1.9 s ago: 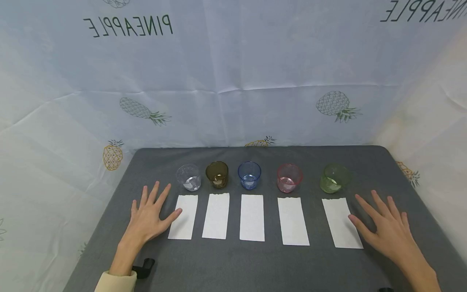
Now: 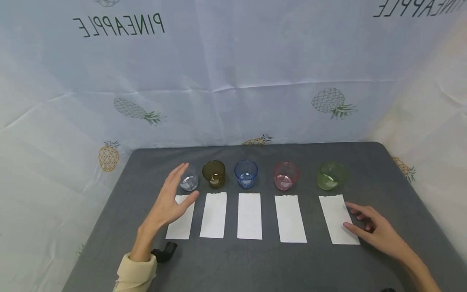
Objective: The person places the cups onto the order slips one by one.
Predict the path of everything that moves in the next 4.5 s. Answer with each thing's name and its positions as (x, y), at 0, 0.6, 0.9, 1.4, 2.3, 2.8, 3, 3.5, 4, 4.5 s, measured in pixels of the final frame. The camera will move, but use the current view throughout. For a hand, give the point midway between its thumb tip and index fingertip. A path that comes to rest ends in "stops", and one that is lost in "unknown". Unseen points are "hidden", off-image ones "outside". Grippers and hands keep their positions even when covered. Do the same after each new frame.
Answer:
left hand: (191, 180) (228, 166) (251, 166) (271, 165) (315, 166) (330, 167) (333, 169) stops

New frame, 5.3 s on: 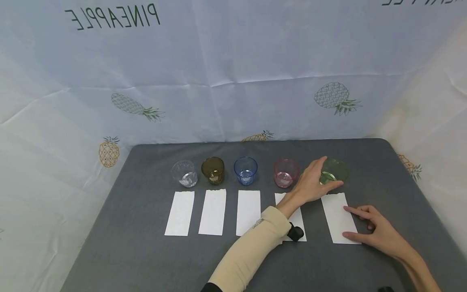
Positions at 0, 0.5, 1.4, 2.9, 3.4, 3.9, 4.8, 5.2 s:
green glass cup: (334, 173) (334, 173) (339, 183) (346, 208) stops
right hand: (348, 222) (348, 222) (347, 222) (349, 226) (349, 223) (351, 221) (357, 216) (367, 206)

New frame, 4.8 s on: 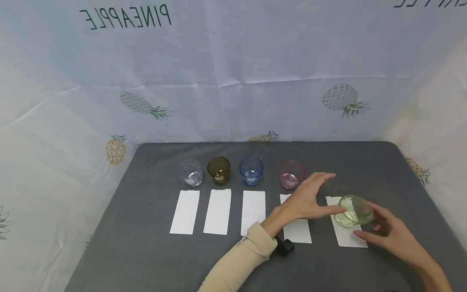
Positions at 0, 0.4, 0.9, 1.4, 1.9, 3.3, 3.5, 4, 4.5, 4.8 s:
left hand: (343, 193) (324, 177) (305, 168) (296, 168) (297, 170) (297, 172) (298, 172) (298, 170) (299, 174) (301, 178)
right hand: (363, 219) (374, 210) (358, 204) (319, 205) (303, 213) (301, 223) stops

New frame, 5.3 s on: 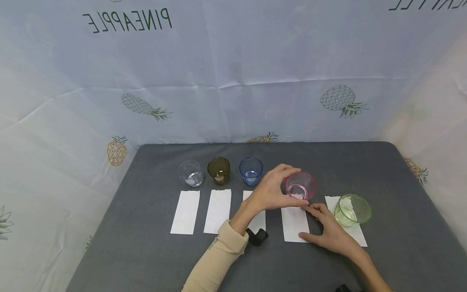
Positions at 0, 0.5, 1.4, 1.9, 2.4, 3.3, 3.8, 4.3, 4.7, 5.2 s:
pink glass cup: (300, 187) (302, 196) (299, 205) stops
left hand: (305, 189) (307, 198) (305, 207) (305, 209) (304, 209) (304, 208) (304, 207) (295, 198) (284, 186) (267, 172)
right hand: (302, 222) (302, 225) (301, 227) (301, 227) (301, 228) (302, 226) (303, 226) (306, 216) (307, 211) (298, 205)

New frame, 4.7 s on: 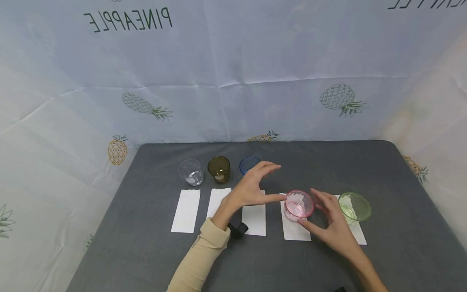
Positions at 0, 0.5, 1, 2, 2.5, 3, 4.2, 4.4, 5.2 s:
left hand: (283, 184) (267, 170) (258, 165) (255, 167) (254, 167) (254, 168) (255, 166) (257, 166) (259, 172)
right hand: (307, 209) (298, 203) (280, 200) (252, 223) (258, 224) stops

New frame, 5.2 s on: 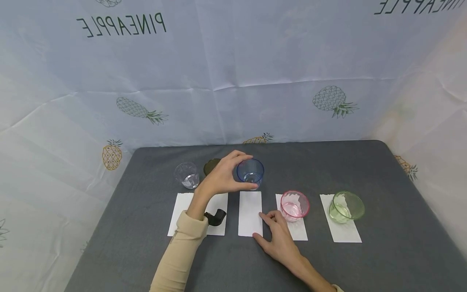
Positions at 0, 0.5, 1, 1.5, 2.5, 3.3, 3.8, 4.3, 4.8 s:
blue glass cup: (250, 174) (248, 180) (249, 190) (247, 196) (248, 203) stops
left hand: (255, 173) (252, 182) (253, 192) (253, 199) (254, 206) (254, 207) (255, 206) (244, 193) (226, 179)
right hand: (256, 228) (257, 228) (257, 228) (257, 228) (257, 227) (258, 228) (256, 232) (244, 234) (229, 233)

